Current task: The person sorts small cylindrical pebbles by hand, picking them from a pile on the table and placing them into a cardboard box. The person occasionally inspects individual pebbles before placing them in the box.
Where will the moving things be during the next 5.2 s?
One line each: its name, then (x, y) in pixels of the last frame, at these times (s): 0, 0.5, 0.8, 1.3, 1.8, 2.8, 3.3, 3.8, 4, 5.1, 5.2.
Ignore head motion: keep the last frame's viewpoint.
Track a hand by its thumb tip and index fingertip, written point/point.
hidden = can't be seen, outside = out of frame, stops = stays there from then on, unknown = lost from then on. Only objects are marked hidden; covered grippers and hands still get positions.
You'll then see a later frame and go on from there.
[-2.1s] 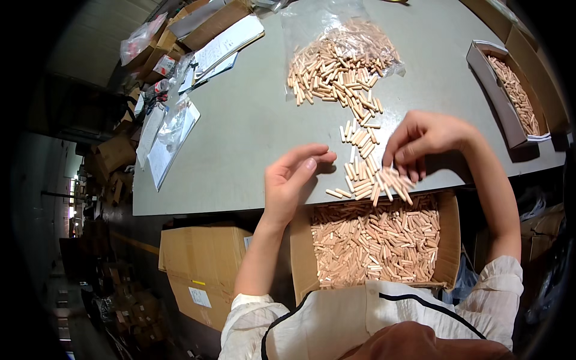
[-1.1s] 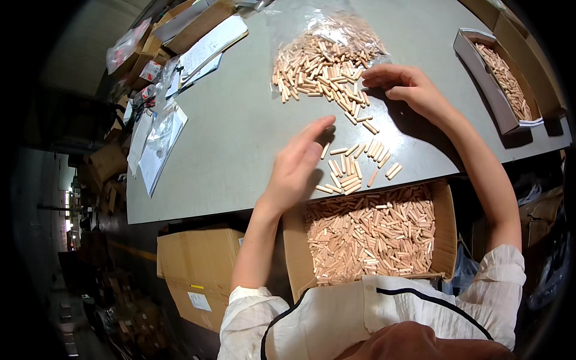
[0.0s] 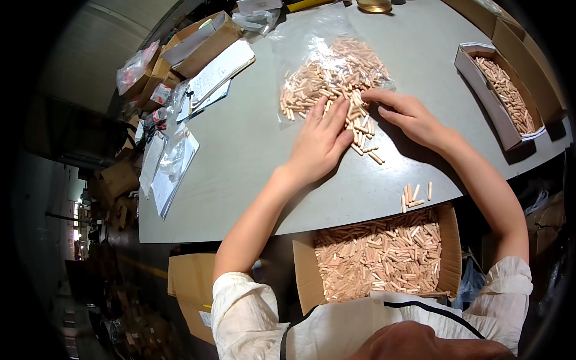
bunch of small wooden pegs: (357, 124) (350, 154) (338, 166) (342, 169) (360, 162) (368, 164) (360, 164) stops
left hand: (349, 134)/(344, 101) (348, 204)/(342, 157) (319, 200)/(288, 158) (331, 195)/(306, 147) (342, 175)/(318, 128) (357, 206)/(358, 145) (423, 249)/(445, 204) (342, 155)/(354, 147) (293, 101)/(306, 94) (301, 135)/(307, 144) (311, 147)/(315, 159)
right hand: (380, 112)/(364, 95) (369, 168)/(352, 128) (369, 209)/(341, 163) (365, 188)/(345, 136) (383, 99)/(374, 90) (378, 90)/(370, 93) (379, 89)/(372, 88) (386, 122)/(366, 117) (389, 114)/(371, 107) (419, 168)/(423, 176) (421, 199)/(422, 204)

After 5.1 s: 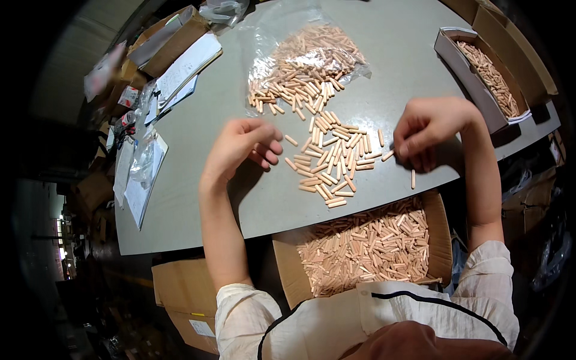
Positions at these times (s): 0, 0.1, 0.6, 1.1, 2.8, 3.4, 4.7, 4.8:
bunch of small wooden pegs: (335, 157) (335, 157) (335, 157) (338, 157) (346, 181) (350, 185) hidden hidden
left hand: (273, 127)/(280, 136) (284, 139)/(290, 151) (266, 126)/(268, 134) (309, 185)/(321, 186) (318, 219)/(333, 218) (324, 161)/(333, 153) (281, 104)/(285, 86) (287, 100)/(286, 78)
right hand: (403, 156)/(407, 164) (407, 188)/(408, 192) (387, 115)/(387, 119) (390, 180)/(377, 180) (405, 201)/(387, 207) (371, 148)/(353, 145) (358, 102)/(349, 100) (357, 96)/(348, 93)

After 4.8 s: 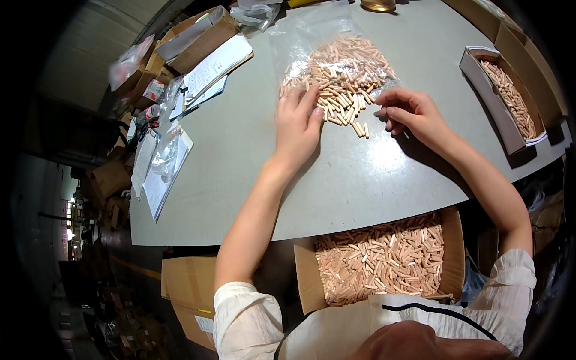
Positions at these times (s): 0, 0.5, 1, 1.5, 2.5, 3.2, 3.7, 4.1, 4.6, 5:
bunch of small wooden pegs: (340, 103) (350, 101) (347, 105) (355, 110) (359, 121) (351, 147) (376, 148) (360, 146) (377, 144) (369, 148)
left hand: (318, 108)/(318, 87) (340, 104)/(343, 84) (338, 110)/(337, 88) (345, 125)/(348, 98) (340, 121)/(329, 93) (374, 181)/(332, 112) (385, 188)/(363, 120) (362, 172)/(334, 105) (361, 154)/(345, 101) (318, 104)/(329, 99)
right hand: (386, 110)/(378, 106) (387, 117)/(375, 107) (370, 127)/(356, 115) (381, 120)/(382, 115) (405, 82)/(394, 73) (371, 192)/(347, 141) (378, 159)/(373, 104) (378, 180)/(361, 121) (391, 119)/(383, 85) (394, 113)/(389, 90)

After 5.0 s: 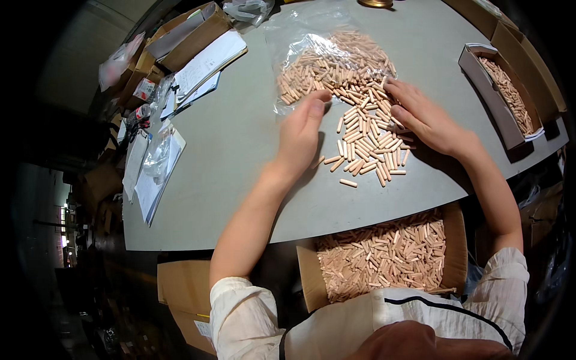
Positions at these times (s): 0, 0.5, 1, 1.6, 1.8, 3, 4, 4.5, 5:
bunch of small wooden pegs: (369, 144) (382, 145) (370, 145) (373, 144) (373, 145) (380, 142) (386, 142) (381, 150) (381, 150)
left hand: (319, 100)/(328, 94) (359, 136)/(355, 100) (343, 126)/(333, 97) (353, 138)/(352, 104) (344, 126)/(346, 101) (364, 155)/(350, 105) (363, 153)/(361, 112) (351, 130)/(343, 97) (359, 135)/(352, 132)
right hand: (395, 109)/(388, 86) (418, 78)/(396, 74) (381, 156)/(368, 107) (384, 156)/(371, 103) (389, 131)/(375, 104) (401, 119)/(378, 107) (391, 108)/(384, 101) (377, 118)/(379, 113) (380, 127)/(375, 123)

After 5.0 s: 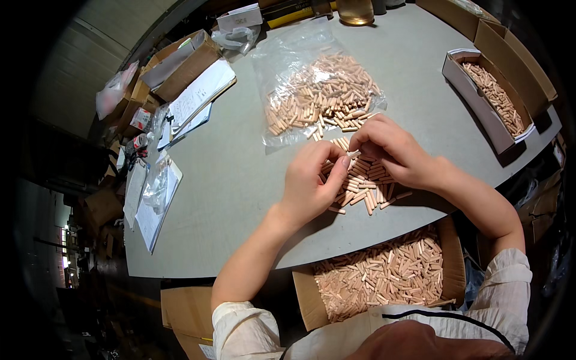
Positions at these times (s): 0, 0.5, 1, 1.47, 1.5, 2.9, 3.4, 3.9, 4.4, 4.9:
bunch of small wooden pegs: (362, 180) (362, 180) (362, 180) (362, 180) (362, 180) (356, 188) (356, 197) (362, 201) (369, 210) (371, 212)
small wooden peg: (352, 155) (351, 155) (418, 54) hidden hidden hidden hidden hidden hidden hidden
left hand: (345, 161)/(339, 158) (341, 161)/(338, 157) (312, 141)/(301, 124) (337, 156)/(325, 125) (339, 158)/(327, 126) (303, 163)/(302, 179) (331, 225)/(340, 228) (326, 175)/(333, 180) (320, 198)/(324, 208) (330, 241)/(340, 242)
right hand: (366, 151)/(360, 147) (363, 157)/(363, 151) (422, 65)/(416, 68) (429, 63)/(416, 63) (420, 72)/(409, 71) (395, 157)/(392, 166) (409, 200)/(397, 202) (388, 161)/(379, 163) (404, 170)/(400, 179) (422, 222)/(412, 227)

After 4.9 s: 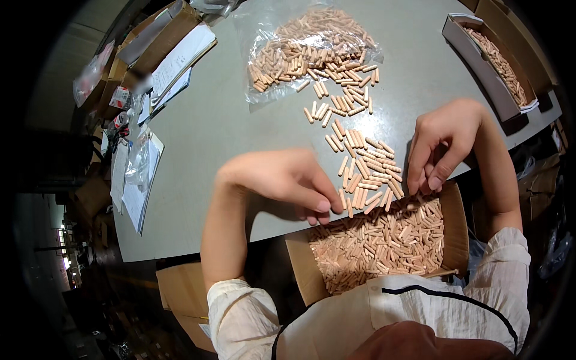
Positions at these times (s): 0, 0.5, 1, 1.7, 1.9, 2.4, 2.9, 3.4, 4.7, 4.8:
bunch of small wooden pegs: (369, 171) (380, 193) hidden hidden hidden hidden hidden hidden hidden hidden
small wooden peg: hidden hidden hidden hidden hidden hidden (367, 91) (410, 21) hidden hidden
left hand: (325, 204)/(336, 206) (338, 199)/(351, 199) (285, 94)/(293, 85) (325, 111)/(319, 80) (335, 120)/(328, 82) (348, 135)/(328, 82) (347, 135)/(327, 82) (350, 141)/(338, 91) (339, 133)/(331, 88) (340, 136)/(333, 90)
right hand: (426, 184)/(414, 189) (400, 166)/(388, 170) (390, 83)/(375, 79) (398, 85)/(365, 63) (400, 85)/(366, 61) (382, 98)/(347, 71) (375, 88)/(376, 84) (422, 27)/(410, 27) (410, 47)/(407, 41) (414, 40)/(410, 35)

